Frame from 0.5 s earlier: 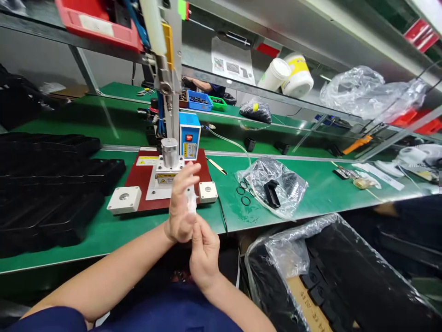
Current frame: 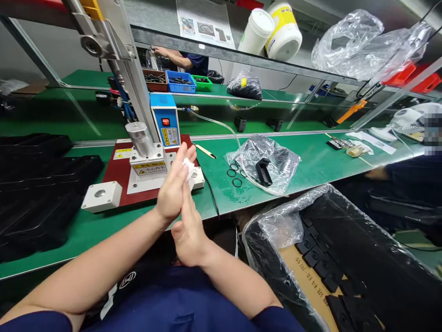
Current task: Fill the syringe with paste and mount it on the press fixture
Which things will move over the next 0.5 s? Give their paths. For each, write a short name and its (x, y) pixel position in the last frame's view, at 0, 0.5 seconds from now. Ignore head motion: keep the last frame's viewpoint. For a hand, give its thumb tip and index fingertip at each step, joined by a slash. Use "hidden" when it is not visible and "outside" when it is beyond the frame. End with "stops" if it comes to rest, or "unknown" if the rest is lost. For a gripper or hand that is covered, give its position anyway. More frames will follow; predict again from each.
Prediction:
white wiping cloth: (188, 169) (239, 177)
left hand: (191, 169)/(193, 150) (238, 191)/(248, 183)

